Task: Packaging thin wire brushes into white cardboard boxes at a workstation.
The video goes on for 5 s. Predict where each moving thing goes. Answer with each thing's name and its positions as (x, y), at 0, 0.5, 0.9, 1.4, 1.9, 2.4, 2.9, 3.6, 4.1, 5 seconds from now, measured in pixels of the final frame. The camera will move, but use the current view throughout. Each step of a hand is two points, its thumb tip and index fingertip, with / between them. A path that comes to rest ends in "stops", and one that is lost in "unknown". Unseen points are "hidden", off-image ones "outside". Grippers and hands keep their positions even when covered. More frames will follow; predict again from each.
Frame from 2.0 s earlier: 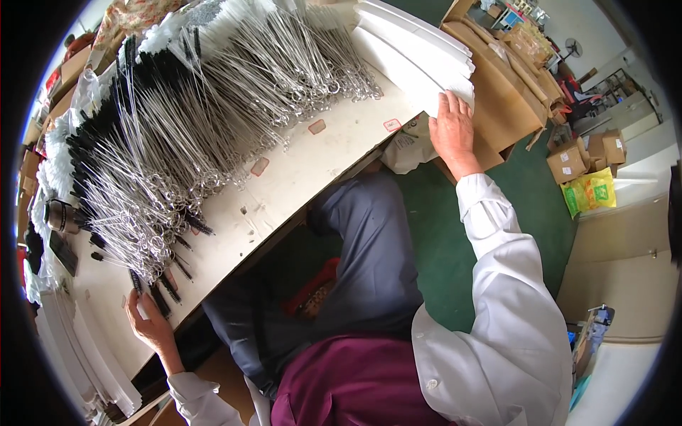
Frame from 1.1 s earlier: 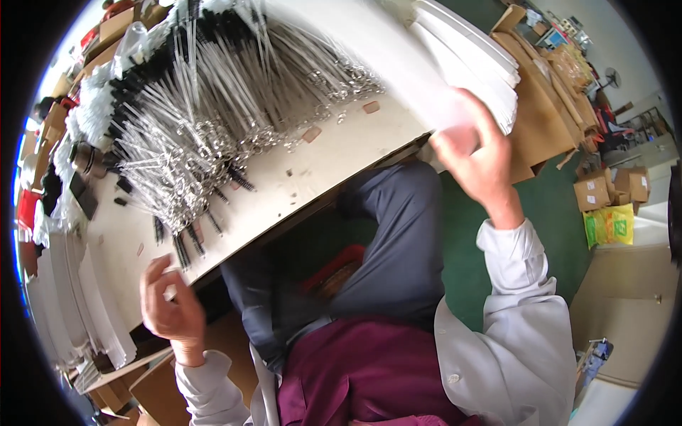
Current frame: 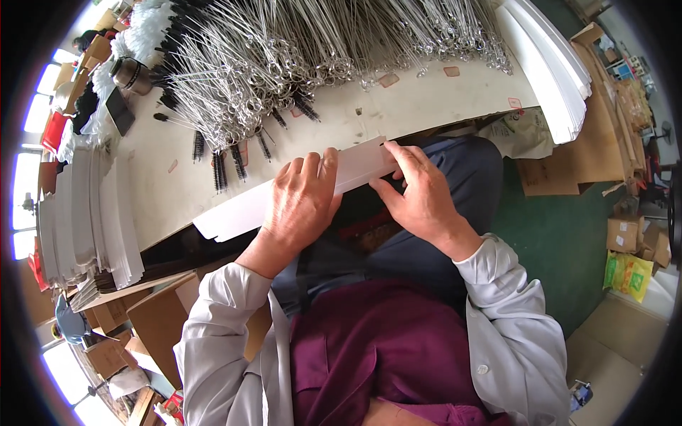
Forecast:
long white cardboard box: (298, 190) (290, 200) (298, 202) (305, 201) (323, 181) (341, 160) (341, 132) (351, 141) (354, 142) (317, 200)
left hand: (333, 194)/(333, 150) (332, 199)/(333, 157) (337, 203)/(337, 162) (344, 203)/(341, 160) (332, 200)/(324, 154) (336, 189)/(323, 140) (348, 150)/(336, 113) (357, 158)/(338, 121) (291, 186)/(294, 149) (341, 206)/(327, 168)
right hand: (378, 181)/(387, 143) (374, 179)/(375, 169) (380, 168)/(371, 179) (373, 199)/(362, 153) (390, 183)/(377, 141) (392, 169)/(380, 126) (404, 129)/(389, 98) (375, 152)/(362, 112) (416, 136)/(415, 92) (375, 176)/(363, 151)

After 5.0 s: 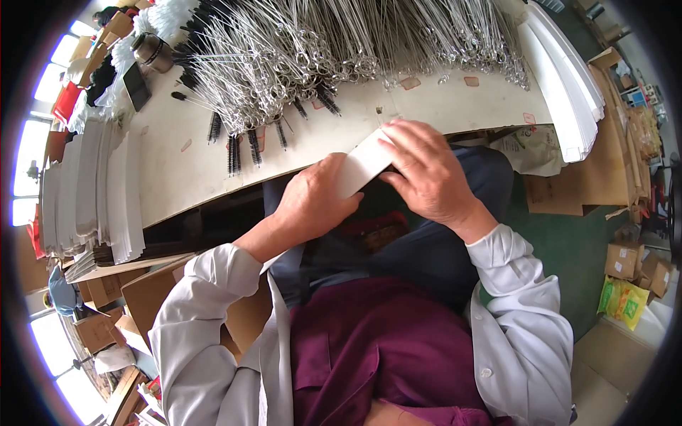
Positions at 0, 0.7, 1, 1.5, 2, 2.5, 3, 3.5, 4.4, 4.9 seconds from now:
long white cardboard box: (330, 192) (336, 202) (337, 203) (341, 215) (343, 221) (348, 226) (351, 228) (350, 229) (321, 235) (173, 187)
left hand: (353, 200)/(343, 161) (342, 218)/(332, 184) (346, 220)/(340, 181) (358, 227)/(354, 192) (367, 229)/(351, 199) (370, 231)/(351, 205) (368, 234)/(354, 213) (368, 235)/(353, 208) (345, 249)/(325, 216) (189, 144)/(167, 157)
right hand: (390, 174)/(382, 148) (378, 191)/(385, 171) (368, 197)/(363, 201) (356, 215)/(359, 212) (358, 216)/(360, 199) (360, 215)/(362, 213) (368, 209)/(369, 217) (367, 217)/(368, 216) (370, 197)/(367, 180) (388, 116)/(387, 111)

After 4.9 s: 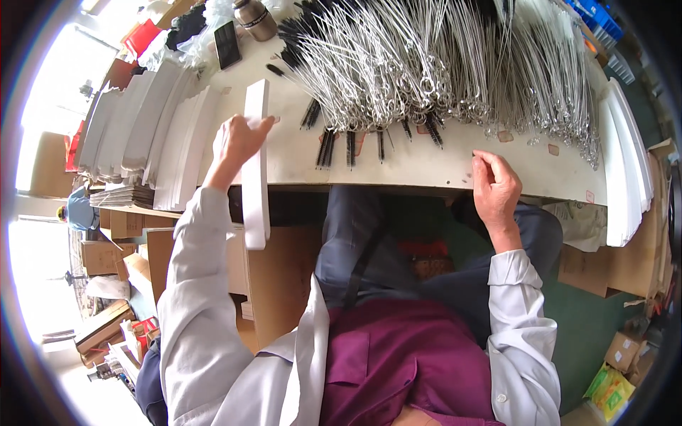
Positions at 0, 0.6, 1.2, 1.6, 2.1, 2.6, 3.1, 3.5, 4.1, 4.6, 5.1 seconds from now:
long white cardboard box: (255, 160) (246, 133) stops
bunch of black-bristled wire brushes: hidden (345, 46) (348, 30) (291, 9) outside (363, 23) (379, 28) (461, 31) (532, 111) (541, 122) (543, 134)
left hand: (273, 121)/(244, 126) (374, 69)/(361, 59) (363, 51)/(349, 57) outside outside (373, 70)/(370, 75) (392, 161)/(389, 160) (424, 176)/(416, 175) (468, 212)/(469, 209) (484, 211)/(485, 212) (482, 217)/(477, 231)
right hand: (478, 161)/(478, 156) (474, 164)/(476, 159) (468, 144)/(471, 136) (365, 92)/(361, 64) (340, 83)/(350, 74) outside/(309, 29) (361, 12)/(334, 24) (454, 27)/(425, 27) (531, 116)/(506, 102) (536, 131)/(512, 118) (534, 147)/(510, 131)

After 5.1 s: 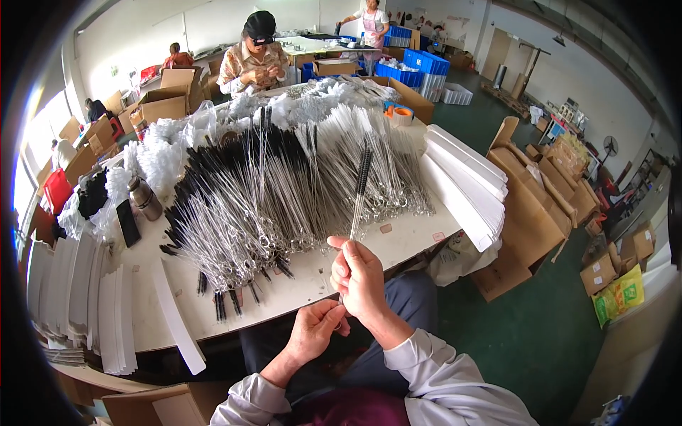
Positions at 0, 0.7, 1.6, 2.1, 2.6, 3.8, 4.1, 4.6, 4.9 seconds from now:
bunch of black-bristled wire brushes: (354, 229) (405, 229) (402, 222) (348, 191) (349, 192) (314, 295) (313, 306) (304, 317) (298, 331)
bunch of white-bristled wire brushes: hidden hidden hidden (342, 183) (320, 166) (297, 285) (302, 302) (300, 318) (295, 331)
left hand: (341, 308)/(346, 319) (357, 307)/(363, 307) (359, 233)/(353, 233) (345, 184)/(340, 186) (275, 102)/(282, 106) (245, 245)/(244, 247) (256, 290)/(260, 284) (193, 315)/(171, 324) (162, 310)/(174, 317)
right hand: (348, 243)/(329, 242) (404, 231)/(385, 232) (398, 223)/(383, 229) (344, 187)/(333, 194) (349, 190)/(337, 198) (326, 304)/(318, 317) (324, 314)/(318, 325) (317, 324)/(321, 336) (312, 336)/(317, 347)

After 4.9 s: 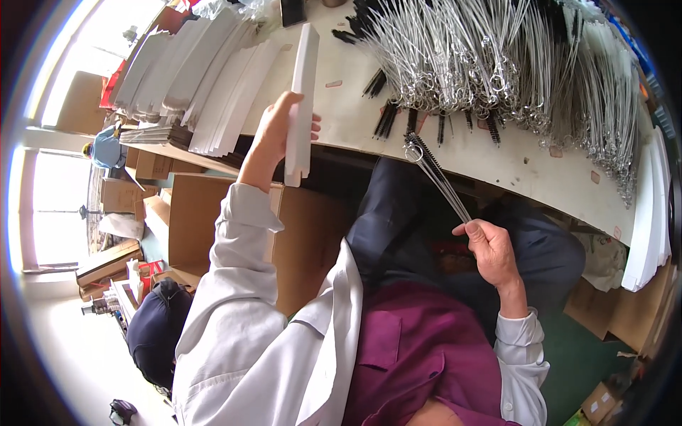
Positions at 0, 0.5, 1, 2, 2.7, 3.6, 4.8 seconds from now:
long white cardboard box: (302, 104) (317, 104) (309, 109) (319, 115) (337, 113) (369, 144) (400, 224)
bunch of black-bristled wire brushes: (456, 204) (423, 229) (426, 228) (434, 232) (434, 231) (440, 197) (464, 224)
bunch of white-bristled wire brushes: (452, 202) (418, 229) (422, 229) (430, 232) (430, 232) (442, 202) (466, 228)
left hand: (303, 97)/(312, 111) (324, 92)/(336, 80) (313, 94)/(332, 82) (322, 101)/(342, 89) (345, 103)/(368, 95) (363, 125)/(384, 127) (430, 239)/(439, 206)
right hand: (468, 223)/(458, 235) (440, 245)/(433, 263) (443, 239)/(435, 267) (452, 239)/(446, 270) (451, 240)/(448, 271) (469, 211)/(471, 209) (472, 215)/(484, 203)

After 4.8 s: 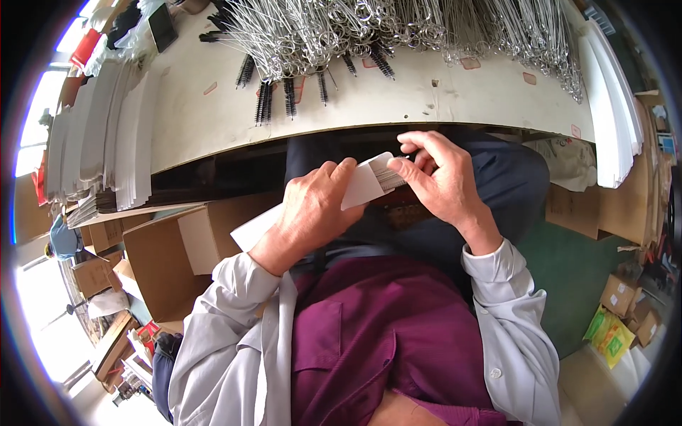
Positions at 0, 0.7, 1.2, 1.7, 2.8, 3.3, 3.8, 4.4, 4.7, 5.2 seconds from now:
long white cardboard box: (314, 202) (323, 207) (358, 198) (359, 196) (369, 204) (372, 205) (368, 204) (366, 201) (333, 219) (156, 139)
left hand: (358, 204)/(353, 166) (359, 202)/(356, 164) (372, 211)/(360, 172) (378, 211)/(369, 160) (380, 214)/(369, 178) (380, 216)/(372, 181) (378, 214)/(367, 177) (380, 212)/(365, 176) (338, 228)/(334, 204) (162, 142)/(154, 138)
right hand: (389, 164)/(401, 146) (407, 164)/(410, 156) (382, 184)/(382, 174) (395, 187)/(386, 173) (382, 188)/(384, 188) (389, 183)/(390, 191) (376, 201)/(377, 173) (375, 198)/(372, 175) (389, 168)/(384, 143) (415, 93)/(414, 89)

